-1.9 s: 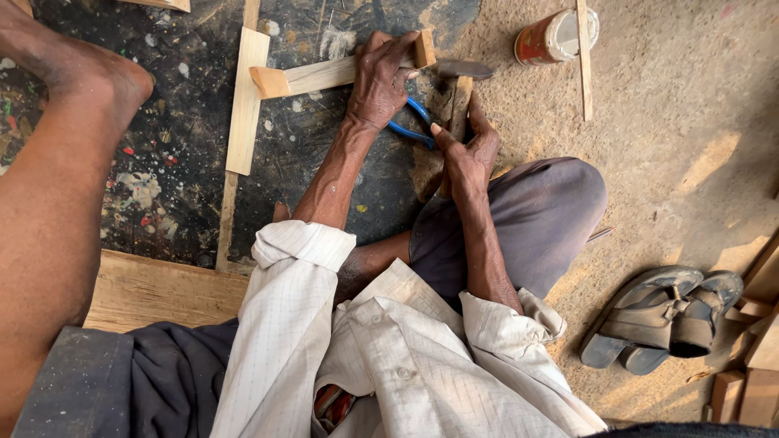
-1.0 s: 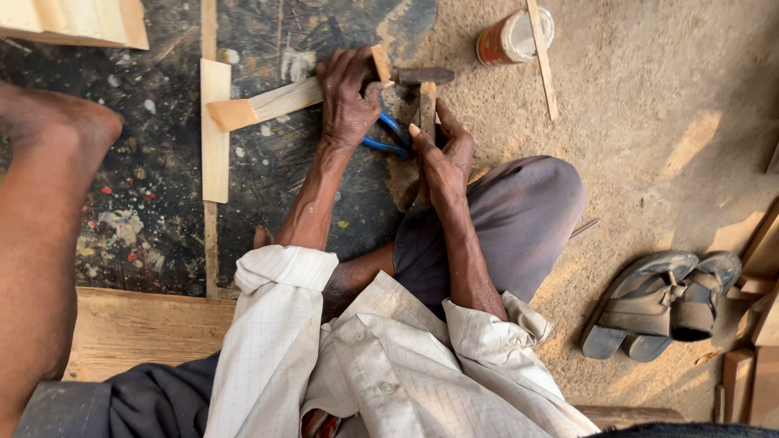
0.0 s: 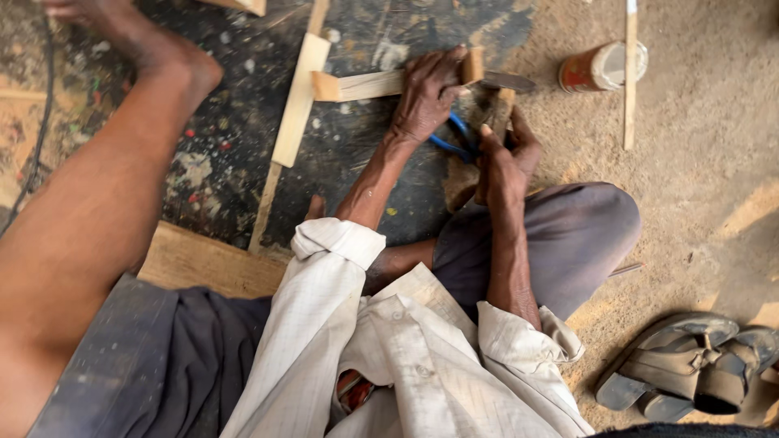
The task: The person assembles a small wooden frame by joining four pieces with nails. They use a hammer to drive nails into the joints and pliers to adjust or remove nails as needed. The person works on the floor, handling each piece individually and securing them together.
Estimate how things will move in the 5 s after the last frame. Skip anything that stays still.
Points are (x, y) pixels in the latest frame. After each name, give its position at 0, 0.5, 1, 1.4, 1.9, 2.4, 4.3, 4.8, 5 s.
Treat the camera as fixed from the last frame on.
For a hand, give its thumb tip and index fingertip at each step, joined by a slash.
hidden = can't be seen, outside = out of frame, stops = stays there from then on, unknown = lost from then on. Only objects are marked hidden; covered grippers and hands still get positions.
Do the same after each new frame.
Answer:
U-shaped wooden frame: (389, 83) (430, 68) (428, 68) (419, 68) (407, 75) (407, 75) (402, 86) stops
wooden-handled hammer: (499, 116) (496, 143) (407, 157) (406, 155) (407, 154) (401, 147) (412, 169) stops
flat pale wooden slat: (299, 100) (299, 100) (299, 100) (299, 100) (299, 100) (310, 79) (392, 68) stops
left hand: (467, 81)/(465, 50) (374, 110)/(350, 96) (367, 73)/(352, 39) (361, 73)/(348, 34) (343, 81)/(331, 35) (317, 100)/(293, 66) (310, 91)/(313, 59) (306, 92)/(312, 61) (312, 89)/(312, 59)
right hand: (483, 132)/(507, 102) (485, 157)/(513, 121) (414, 174)/(424, 137) (414, 170)/(425, 133) (410, 168)/(422, 132) (403, 164)/(420, 122) (484, 60)/(489, 46) (469, 69)/(475, 54) (473, 63)/(479, 64)

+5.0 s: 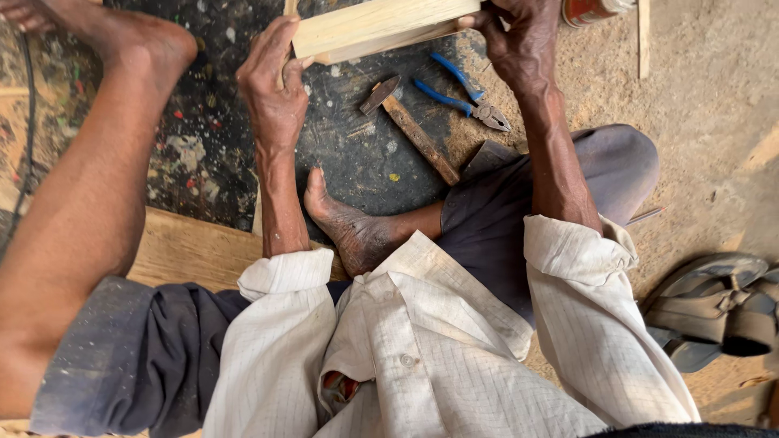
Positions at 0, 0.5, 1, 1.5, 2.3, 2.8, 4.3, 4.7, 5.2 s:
U-shaped wooden frame: (396, 41) (407, 40) (398, 30) (413, 39) outside outside outside outside outside
flat pale wooden slat: (385, 19) (393, 22) (409, 68) (401, 20) (337, 80) (351, 42) (361, 36) (361, 61) (356, 65)
left hand: (299, 56)/(296, 21) (317, 56)/(317, 25) (334, 98)/(335, 71) (324, 60)/(320, 21) (277, 107)/(273, 83) (301, 1)/outside (327, 62)/(326, 35) (350, 85)/(357, 56) (292, 36)/(287, 17)
right hand: (465, 9)/(471, 9) (484, 9)/outside (490, 56)/(494, 31) (479, 16)/outside outside outside outside outside (511, 31)/(516, 29)

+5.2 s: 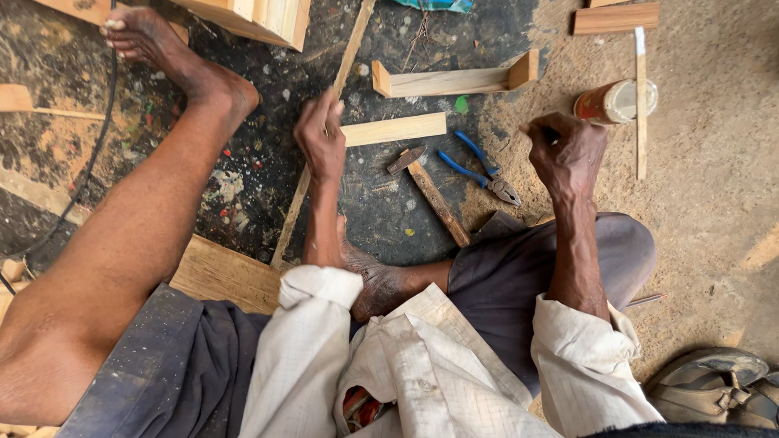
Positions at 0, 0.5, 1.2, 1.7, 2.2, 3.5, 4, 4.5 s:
wooden-handled hammer: (432, 196) (432, 196) (432, 196) (432, 196) (432, 196) (482, 146) (466, 155) (473, 152)
left hand: (334, 103)/(333, 88) (415, 26)/(427, 23) (404, 35)/(408, 30) (381, 27)/(388, 17) (332, 28)/(344, 35) (443, 123)/(444, 95) (444, 120)/(438, 88) (442, 114)/(436, 83)
right hand: (526, 123)/(531, 122) (455, 190)/(459, 184) (454, 181)/(456, 173) (458, 176)/(455, 170) (463, 169)/(458, 158) (486, 179)/(515, 136) (482, 186)/(486, 152) (490, 187)/(486, 153)

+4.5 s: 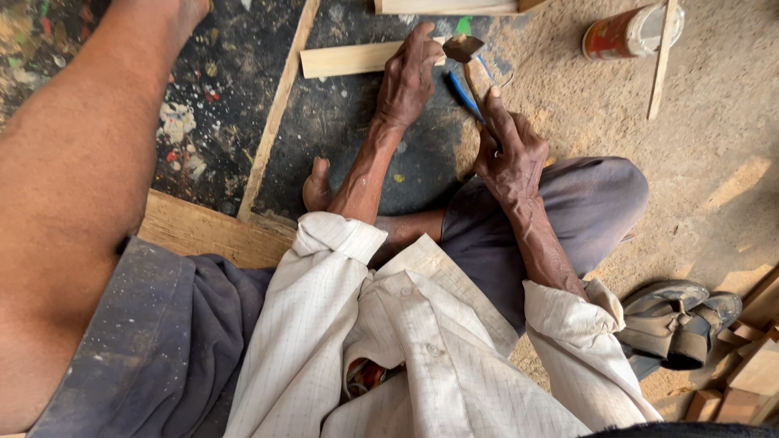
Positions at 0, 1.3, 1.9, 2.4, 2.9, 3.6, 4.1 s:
wooden-handled hammer: (480, 83) (473, 78) (474, 74) (501, 72) (470, 98) (447, 103) (450, 103)
left hand: (439, 39)/outside (437, 46)/(434, 16) (447, 38)/(438, 18) (452, 33)/(461, 8) outside unknown
right hand: (486, 127)/(488, 87) (482, 120)/(488, 82) (480, 120)/(486, 83) (489, 122)/(517, 82) (466, 143)/(482, 99) (451, 148)/(451, 106) (454, 140)/(457, 99)

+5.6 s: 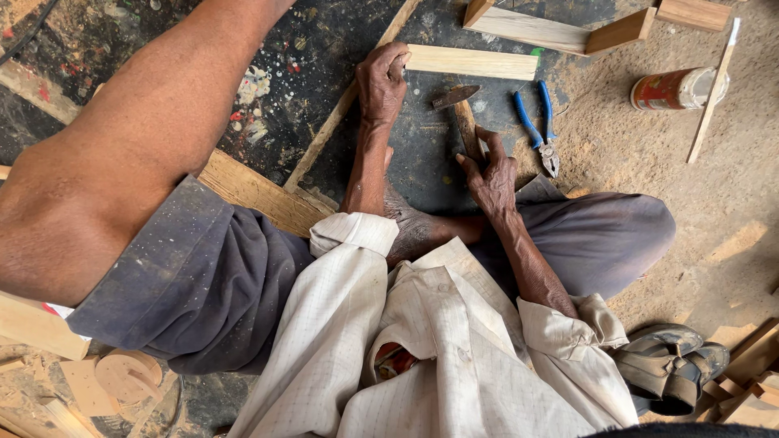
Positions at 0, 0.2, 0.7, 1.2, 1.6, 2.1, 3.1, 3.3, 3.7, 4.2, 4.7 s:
wooden-handled hammer: (466, 124) (466, 123) (461, 118) (470, 101) (441, 75) (437, 69) (440, 69) (441, 72) (468, 82) (500, 155) (500, 155)
left hand: (409, 44)/(411, 35) (410, 42)/(414, 32) (412, 36)/(416, 26) (418, 43)/(417, 19) (415, 40)/(407, 9) (414, 41)/(407, 12) (419, 49)/(408, 25) (419, 47)/(409, 30) (413, 55)/(404, 43) (381, 67)/(374, 34) outside
right hand: (462, 157)/(477, 129) (461, 158)/(478, 127) (463, 154)/(477, 119) (463, 136)/(496, 91) (451, 113)/(459, 76) (454, 110)/(456, 73) (453, 109)/(458, 73) (454, 111)/(457, 76) (462, 127)/(477, 94) (666, 155)/(695, 124) (689, 117)/(701, 100)

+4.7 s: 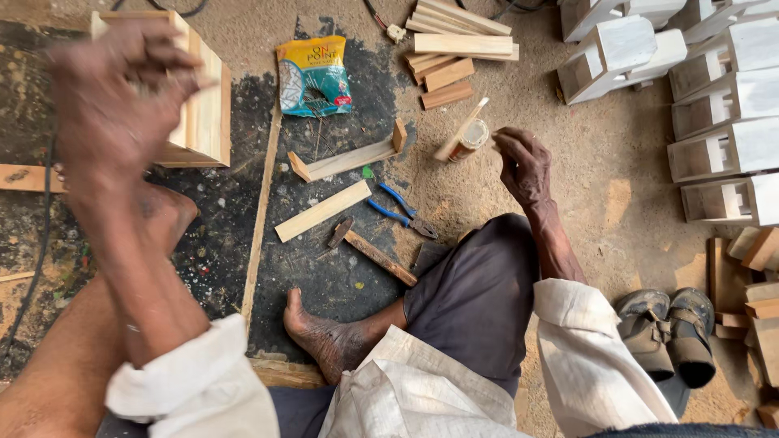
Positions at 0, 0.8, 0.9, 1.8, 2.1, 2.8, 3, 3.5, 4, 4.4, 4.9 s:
U-shaped wooden frame: (351, 158) (351, 158) (351, 158) (351, 158) (351, 158) (351, 158) (351, 157) (350, 158) (365, 152) stops
thin wooden glue stick: (461, 129) (410, 109) (410, 108) (522, 111) (498, 128) (498, 132) (521, 134) (488, 149) (360, 152) (346, 151) (343, 150)
left hand: (184, 75)/(177, 51) (163, 206)/(81, 161) (164, 214)/(92, 169) (281, 173)/(257, 162) (300, 182)/(268, 171) (307, 190)/(284, 173) (306, 188)/(280, 171) (327, 177)/(292, 154) (327, 165)/(311, 149) stops
right hand: (495, 148)/(488, 137) (428, 120)/(431, 110) (424, 123)/(431, 113) (545, 108)/(551, 110) (507, 132)/(506, 131) (501, 138)/(503, 137) (532, 140)/(534, 141) (525, 158)/(524, 153) (402, 152)/(399, 146) (389, 147)/(387, 143) (388, 149)/(386, 145)

